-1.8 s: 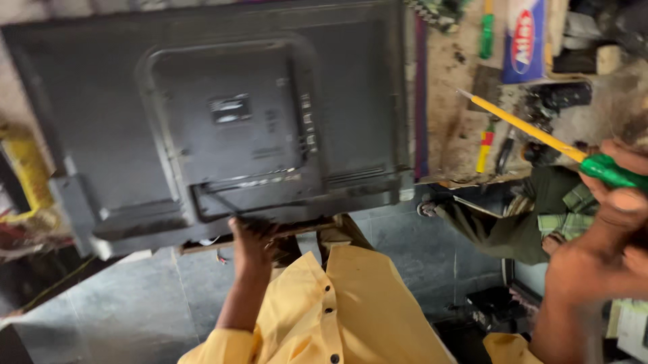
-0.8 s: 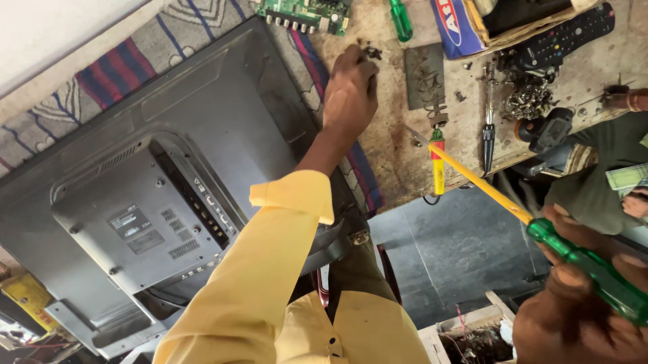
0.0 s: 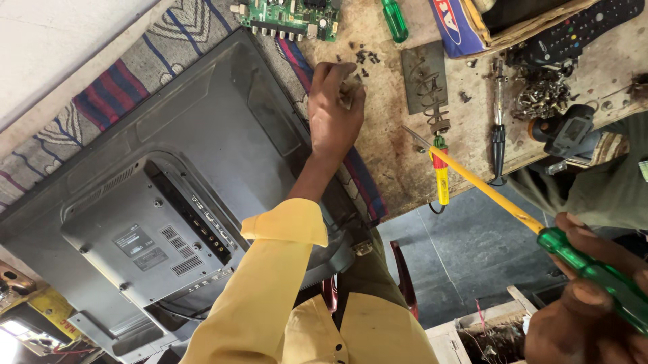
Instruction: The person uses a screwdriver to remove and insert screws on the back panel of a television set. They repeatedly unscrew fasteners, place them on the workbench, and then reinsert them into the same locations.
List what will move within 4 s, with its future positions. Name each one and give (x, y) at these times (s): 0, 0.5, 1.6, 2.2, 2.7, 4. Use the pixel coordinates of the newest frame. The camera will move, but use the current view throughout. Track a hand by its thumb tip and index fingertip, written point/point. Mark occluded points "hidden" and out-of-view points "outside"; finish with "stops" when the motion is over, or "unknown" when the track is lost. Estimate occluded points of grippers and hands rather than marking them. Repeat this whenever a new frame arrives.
left hand: (360, 90)/(355, 68) (358, 65)/(362, 58) (361, 72)/(362, 66) (374, 56)/(370, 54) (355, 56)/(354, 53) (336, 65)/(337, 56)
right hand: (601, 262)/(580, 237) (615, 262)/(572, 235) (583, 258)/(565, 237) (599, 253)/(567, 247) (585, 253)/(546, 243) (598, 247)/(570, 222)

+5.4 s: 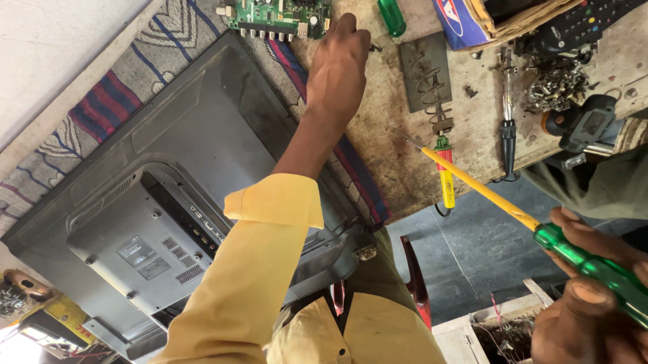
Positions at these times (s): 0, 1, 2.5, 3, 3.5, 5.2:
green-handled screwdriver with yellow shaft: (532, 224) (534, 311) hidden hidden outside hidden
small dark screw: hidden hidden (295, 344) (247, 363) outside (142, 362)
left hand: (353, 56)/(361, 52) (302, 249)/(309, 247) (285, 340)/(293, 344) (236, 360)/(249, 362) outside (138, 356)/outside
right hand: (633, 250)/(567, 232) outside/(621, 357) unknown

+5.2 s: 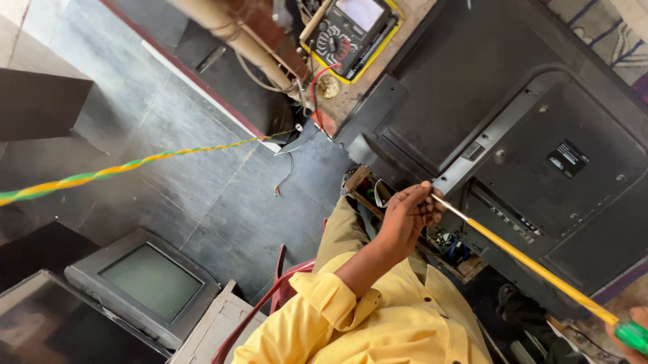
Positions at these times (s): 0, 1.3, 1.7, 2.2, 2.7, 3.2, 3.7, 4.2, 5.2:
green-handled screwdriver with yellow shaft: hidden (497, 93) (481, 88) (478, 82) (458, 59) (452, 55) (455, 59) stops
small dark screw: (431, 194) (393, 65) (390, 65) (389, 64) (388, 54) (383, 55) (384, 57) (384, 60) (396, 76)
left hand: (425, 184)/(437, 198) (386, 101)/(375, 102) (386, 101)/(374, 103) (385, 102)/(373, 103) (385, 102)/(373, 103) (385, 101)/(373, 102) (384, 101)/(372, 103) (385, 101)/(373, 103) (410, 96)/(407, 73)

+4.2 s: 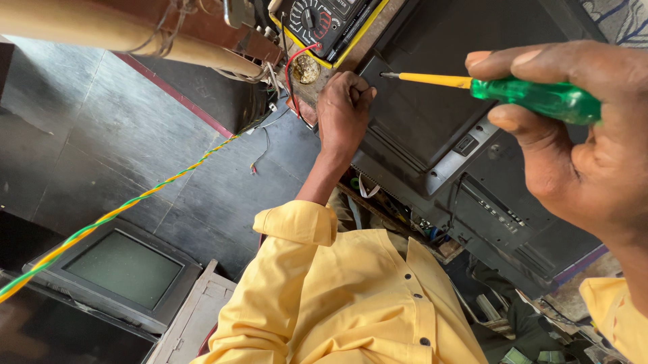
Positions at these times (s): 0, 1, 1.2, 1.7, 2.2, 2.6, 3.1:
green-handled screwdriver with yellow shaft: (486, 87) (478, 85) (485, 71) (491, 66) (508, 76) (502, 77) (488, 68)
left hand: (373, 91)/(360, 94) (405, 93)/(404, 68) (416, 90)/(412, 70) (406, 87)/(405, 73) (412, 91)/(414, 66) (414, 90)/(420, 65) (409, 83)/(421, 67)
right hand: (496, 95)/(530, 58) (474, 119)/(523, 61) (480, 113)/(535, 49) (461, 94)/(534, 21) (457, 91)/(542, 14) (442, 94)/(531, 9) (456, 89)/(523, 27)

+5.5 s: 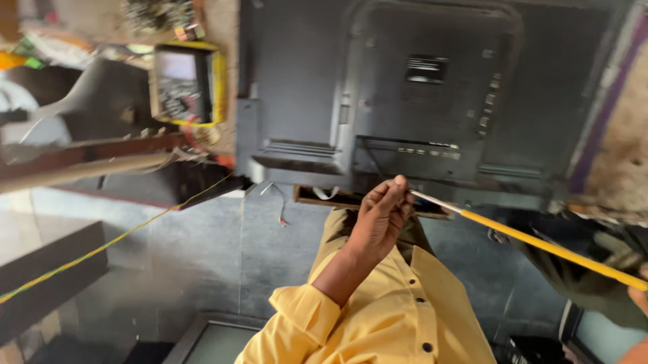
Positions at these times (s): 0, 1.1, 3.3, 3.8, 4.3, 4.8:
small dark screw: (409, 190) (516, 166) hidden hidden outside outside
left hand: (398, 182)/(400, 190) (509, 159)/(509, 168) (523, 226)/(527, 220) (515, 209)/(519, 207) (511, 210)/(525, 207) (514, 209)/(529, 207)

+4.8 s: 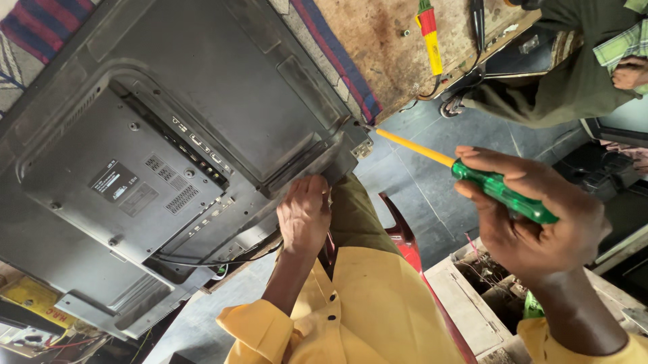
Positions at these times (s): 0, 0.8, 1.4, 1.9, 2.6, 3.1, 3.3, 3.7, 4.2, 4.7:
green-handled screwdriver with yellow shaft: (461, 169) (436, 167) (426, 157) (417, 179) (428, 173) (437, 144) (441, 122) (441, 155) (421, 210) (435, 186)
small dark screw: (366, 125) (349, 127) (344, 130) (336, 149) (339, 180) (344, 165) (351, 148) (343, 178) (346, 232) hidden
left hand: (321, 194)/(323, 188) (319, 202)/(322, 190) (321, 198)/(322, 190) (321, 200)/(323, 191) (322, 230)/(327, 218) (292, 265)/(311, 240) (297, 282)/(308, 250) (295, 285)/(308, 264) (315, 257)/(326, 253) (379, 211)/(362, 198)
right hand: (467, 173)/(475, 153) (452, 173)/(452, 153) (434, 177)/(477, 142) (406, 184)/(460, 154) (423, 175)/(481, 146) (452, 162)/(464, 136) (467, 144)/(479, 122) (440, 158)/(458, 138) (413, 198)/(445, 194) (405, 198)/(412, 170)

